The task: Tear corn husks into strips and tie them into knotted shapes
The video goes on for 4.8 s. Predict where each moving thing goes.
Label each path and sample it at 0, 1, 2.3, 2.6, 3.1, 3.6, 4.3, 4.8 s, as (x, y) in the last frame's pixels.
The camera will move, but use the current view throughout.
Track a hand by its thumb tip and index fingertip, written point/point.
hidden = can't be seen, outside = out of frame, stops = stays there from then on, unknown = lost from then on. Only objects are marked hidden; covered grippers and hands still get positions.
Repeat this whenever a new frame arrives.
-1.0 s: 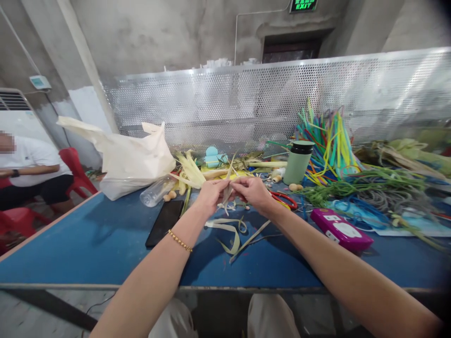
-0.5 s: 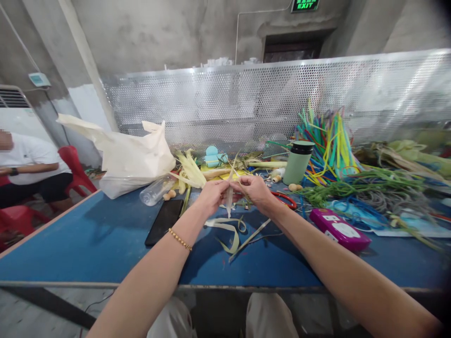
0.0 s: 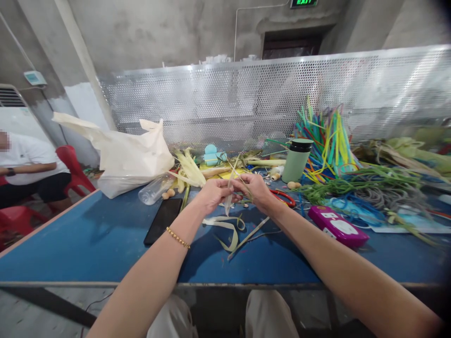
pale corn husk piece: (230, 190) (241, 186) (240, 171) (238, 171) (213, 176) (222, 177) (230, 183) (231, 185)
long curled corn husk strip: (228, 226) (228, 226) (228, 226) (228, 226) (224, 224) (231, 209) (230, 193) (232, 193)
left hand: (239, 191)/(243, 187) (244, 197)/(244, 203) (238, 189)/(238, 193) (233, 188)/(231, 193) (214, 182)/(217, 185) (221, 186)/(224, 190) (232, 192)/(231, 196) (238, 191)/(235, 196)
right hand: (227, 180)/(237, 190) (247, 163)/(248, 171) (229, 176)/(236, 185) (229, 172)/(235, 186) (220, 225)/(222, 224) (229, 201)/(227, 204) (233, 188)/(235, 191) (235, 186)/(237, 190)

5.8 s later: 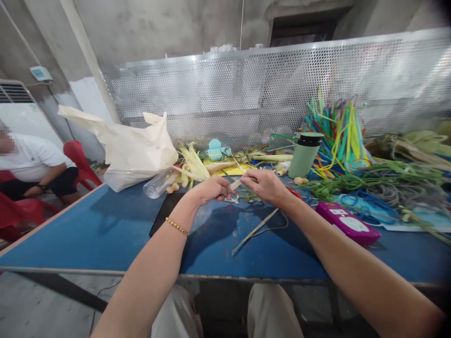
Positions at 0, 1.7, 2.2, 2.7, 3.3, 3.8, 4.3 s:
pale corn husk piece: (235, 184) (237, 164) (246, 161) (243, 160) (241, 161) (240, 163) (245, 161)
long curled corn husk strip: (238, 185) (248, 170) (255, 166) (256, 163) (256, 164) (256, 162) (259, 161)
left hand: (230, 196)/(231, 198) (233, 183)/(230, 183) (241, 185)/(240, 189) (243, 181)/(243, 187) (243, 176)/(244, 182) stops
right hand: (241, 179)/(243, 184) (231, 175)/(228, 183) (239, 168)/(237, 175) (236, 173)/(242, 180) (238, 172)/(244, 179) (240, 171)/(243, 177) (242, 171)/(243, 175)

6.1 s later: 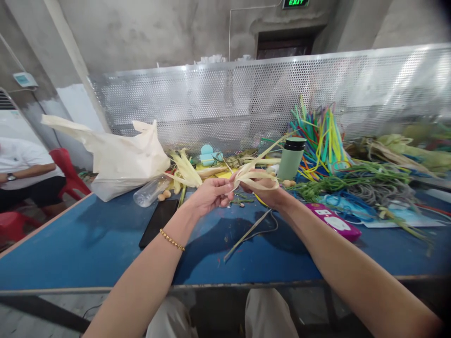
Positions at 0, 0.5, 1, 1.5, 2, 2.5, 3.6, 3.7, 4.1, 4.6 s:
pale corn husk piece: (247, 169) (240, 169) (234, 172) (235, 172) (240, 169) (239, 169) (239, 170) (239, 169) (238, 170) (234, 175)
long curled corn husk strip: (259, 181) (250, 183) (247, 183) (248, 182) (250, 179) (253, 181) (251, 184) (251, 184) (249, 180) (253, 176)
left hand: (237, 186)/(231, 190) (230, 179)/(227, 183) (236, 186)/(232, 192) (229, 184)/(229, 192) (228, 184)/(229, 191) (233, 186)/(230, 194) (240, 188)/(237, 194) (239, 188)/(237, 194) (232, 185)/(233, 188) (236, 185)/(235, 189)
right hand: (237, 183)/(236, 187) (230, 179)/(236, 189) (231, 179)/(241, 191) (229, 176)/(238, 188) (232, 172)/(242, 183) (233, 174)/(244, 185) (229, 176)/(242, 189) (229, 176)/(241, 188) (231, 175)/(236, 174) (240, 169)/(238, 169)

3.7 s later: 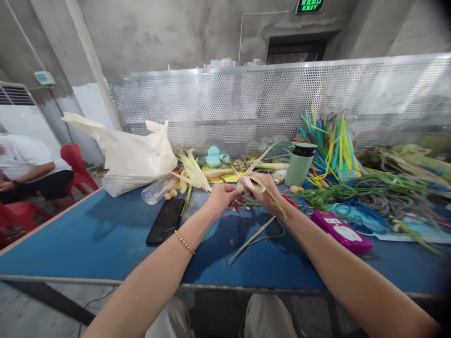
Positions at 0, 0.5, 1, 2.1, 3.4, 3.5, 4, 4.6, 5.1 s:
pale corn husk piece: (248, 173) (247, 174) (243, 178) (244, 174) (245, 171) (246, 171) (247, 170) (240, 178) (239, 181)
long curled corn husk strip: (259, 188) (257, 184) (262, 180) (249, 183) (255, 182) (253, 181) (251, 181) (239, 190) (243, 195)
left hand: (247, 191)/(244, 197) (239, 187)/(240, 191) (243, 189)/(243, 192) (243, 183)/(244, 188) (241, 188)/(242, 195) (241, 187)/(242, 195) (236, 189)/(238, 196) (233, 186)/(234, 191) (232, 186)/(234, 191)
right hand: (237, 179)/(249, 192) (240, 178)/(244, 178) (248, 172)/(246, 172) (242, 181)/(245, 186) (241, 181)/(247, 183) (241, 181)/(247, 182) (241, 179)/(247, 179) (238, 180)/(245, 180) (243, 180)/(239, 178)

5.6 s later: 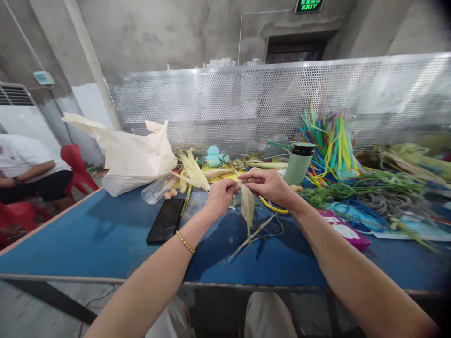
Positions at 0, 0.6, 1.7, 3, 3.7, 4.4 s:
pale corn husk piece: (244, 190) (243, 205) (246, 200) (243, 201) (236, 179) (227, 172)
long curled corn husk strip: (247, 207) (243, 220) (253, 218) (250, 216) (244, 187) (249, 190)
left hand: (237, 189)/(238, 195) (244, 203)/(240, 207) (252, 200)/(247, 204) (237, 190)/(238, 198) (227, 177)/(227, 183) (238, 174)/(241, 177)
right hand: (242, 185)/(238, 180) (248, 199)/(247, 201) (248, 196)/(252, 196) (236, 198)/(226, 186) (247, 180)/(252, 192) (229, 178)/(237, 195)

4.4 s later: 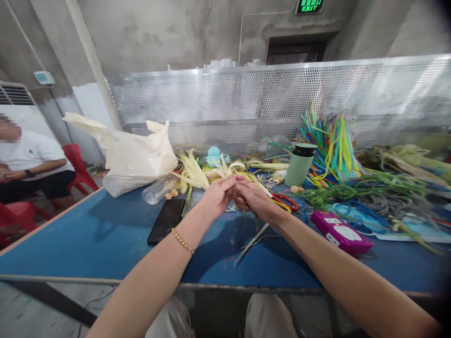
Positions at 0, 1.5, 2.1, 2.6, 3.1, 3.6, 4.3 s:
pale corn husk piece: (228, 173) (242, 179) (247, 181) (245, 175) (246, 175) (244, 175) (244, 180)
long curled corn husk strip: (250, 191) (232, 216) (238, 203) (236, 193) stops
left hand: (239, 175)/(242, 178) (252, 192)/(259, 203) (250, 193)/(254, 199) (246, 188)/(245, 195) (246, 188)/(247, 195) (245, 187)/(243, 193) (244, 184)/(251, 193)
right hand: (230, 179)/(238, 196) (243, 182)/(241, 186) (248, 172)/(252, 171) (251, 167)/(251, 174) (248, 170)/(252, 173) (249, 179)/(248, 172) (245, 176)/(249, 182)

